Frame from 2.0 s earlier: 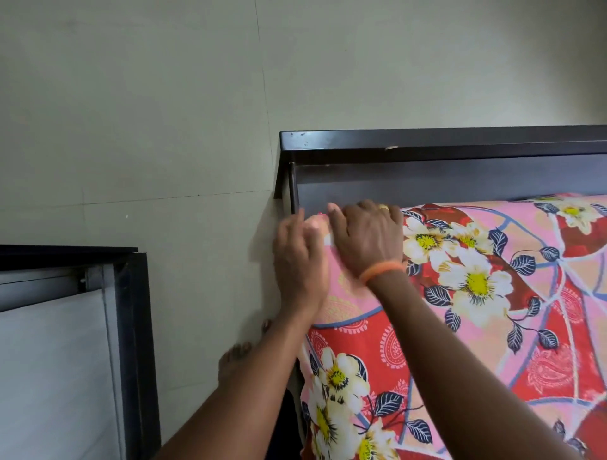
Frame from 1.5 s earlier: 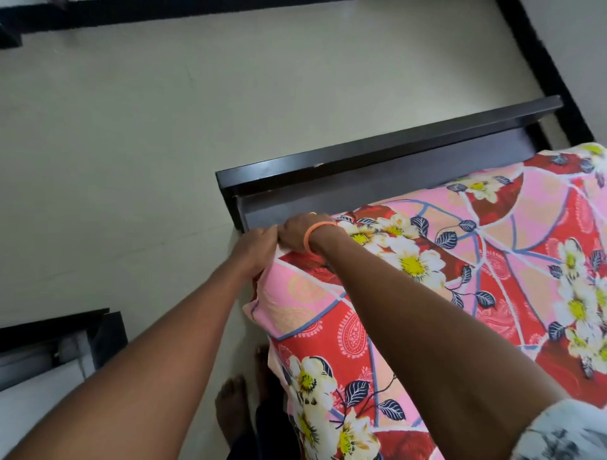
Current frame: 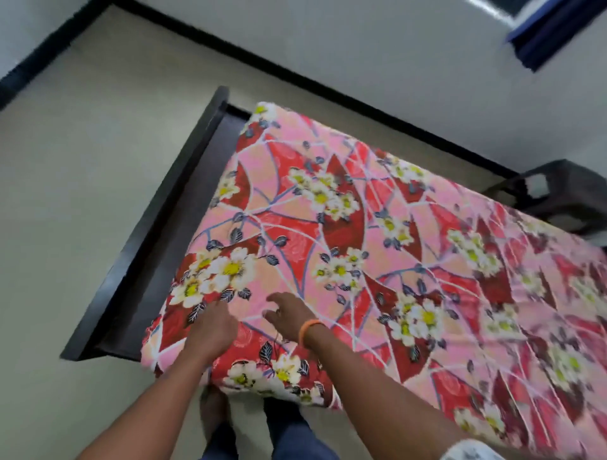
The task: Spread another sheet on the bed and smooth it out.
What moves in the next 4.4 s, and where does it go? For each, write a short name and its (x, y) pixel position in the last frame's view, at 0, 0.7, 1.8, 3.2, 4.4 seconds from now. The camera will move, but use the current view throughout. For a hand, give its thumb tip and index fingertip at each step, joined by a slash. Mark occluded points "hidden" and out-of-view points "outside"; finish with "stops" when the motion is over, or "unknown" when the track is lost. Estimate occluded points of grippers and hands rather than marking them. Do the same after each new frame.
pink and red floral bedsheet: (408, 275) (408, 275) (408, 275) (573, 362) (560, 387)
left hand: (231, 315)/(227, 313) (444, 355)/(439, 336) outside (568, 457)/outside (541, 459)/(537, 433)
right hand: (265, 310)/(270, 298) (534, 418)/(531, 408) outside (567, 445)/(560, 437) (561, 451)/(542, 431)

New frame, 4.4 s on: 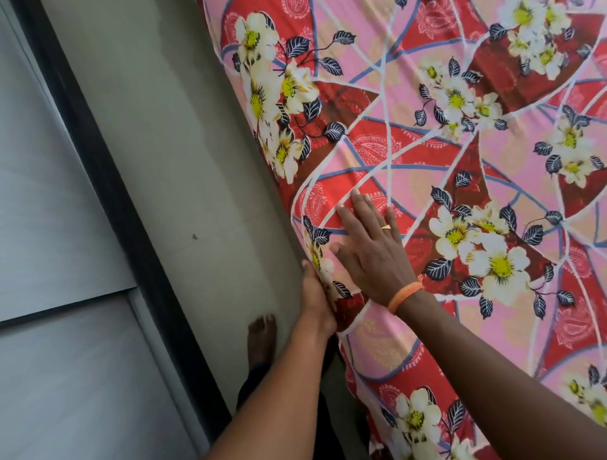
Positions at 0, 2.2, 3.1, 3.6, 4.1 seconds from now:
pink and red floral bedsheet: (436, 180) (416, 285) (466, 324) (466, 346) (466, 367)
left hand: (306, 259)/(341, 252) (316, 282)/(338, 294) (364, 414)/(384, 423) unknown
right hand: (335, 241)/(343, 206) (361, 377)/(343, 346) unknown

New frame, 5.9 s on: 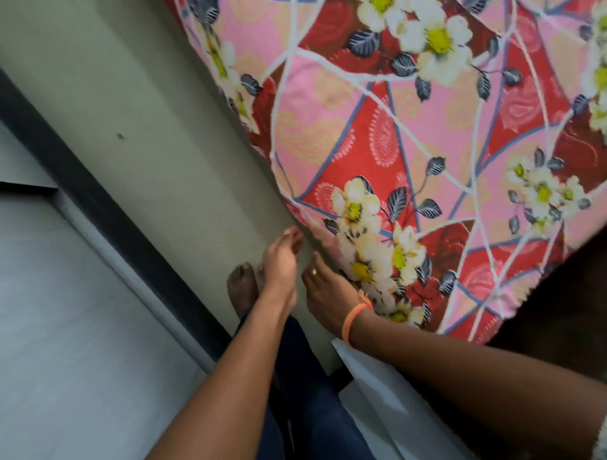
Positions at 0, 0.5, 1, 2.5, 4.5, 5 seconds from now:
pink and red floral bedsheet: (417, 142) (409, 114) (453, 41) outside (552, 102) (536, 95)
left hand: (296, 231)/(309, 230) (301, 197)/(329, 212) (306, 161)/(303, 155) (595, 64)/(594, 43) (474, 218)/(501, 209) (416, 255)/(445, 248)

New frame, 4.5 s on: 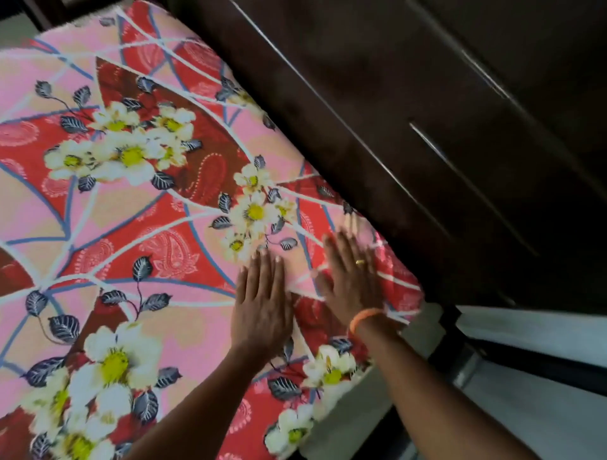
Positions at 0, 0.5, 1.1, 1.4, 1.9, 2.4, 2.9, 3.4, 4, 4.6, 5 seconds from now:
pink and red floral bedsheet: (166, 237) (164, 276) (191, 276) (182, 298) (85, 383) (7, 440) outside outside outside outside outside
left hand: (285, 295)/(273, 261) (328, 366)/(317, 324) (344, 373)/(334, 329) (334, 420)/(339, 381) outside outside outside outside outside outside outside
right hand: (315, 274)/(324, 240) (382, 292)/(402, 267) (375, 309)/(397, 286) (408, 316)/(427, 313) (311, 434)/(347, 410) outside/(114, 455) outside outside outside outside outside

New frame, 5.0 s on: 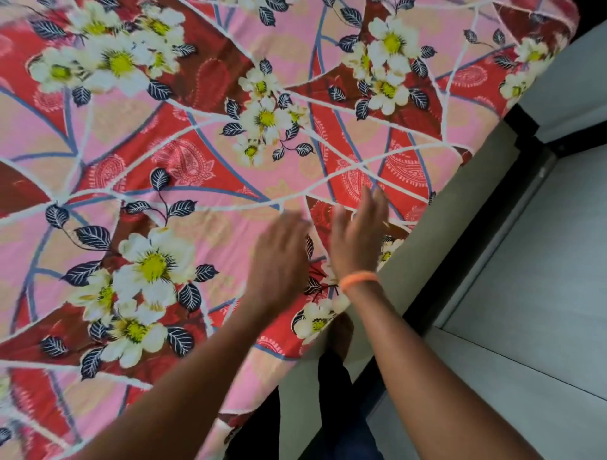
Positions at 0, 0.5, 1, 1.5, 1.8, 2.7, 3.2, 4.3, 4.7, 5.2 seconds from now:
pink and red floral bedsheet: (209, 180) (228, 175) (249, 175) (241, 194) (229, 209) outside outside outside outside outside
left hand: (297, 246)/(302, 222) (308, 244)/(280, 205) (347, 267)/(353, 253) (334, 282)/(324, 244) (315, 294)/(314, 267) outside/(139, 424) outside outside outside outside
right hand: (342, 205)/(362, 191) (324, 222)/(348, 197) (393, 235)/(409, 232) (386, 251)/(352, 248) (385, 255)/(393, 253) (241, 419)/(271, 404) outside/(197, 453) outside outside outside

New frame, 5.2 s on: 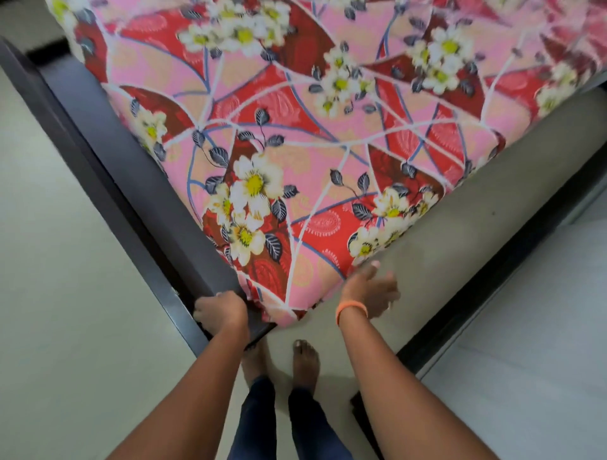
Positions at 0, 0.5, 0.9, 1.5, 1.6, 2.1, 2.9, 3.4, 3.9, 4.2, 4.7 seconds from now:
pink and red floral bedsheet: (322, 109) (317, 93) (398, 33) (398, 33) (398, 33) (398, 33) (398, 33) (308, 52) (262, 11) outside outside
left hand: (222, 297)/(213, 301) (244, 319)/(232, 268) outside outside outside outside outside outside outside outside/(41, 17) outside
right hand: (382, 268)/(390, 278) (240, 282)/(265, 258) (34, 194)/(50, 192) outside outside outside outside outside outside outside outside

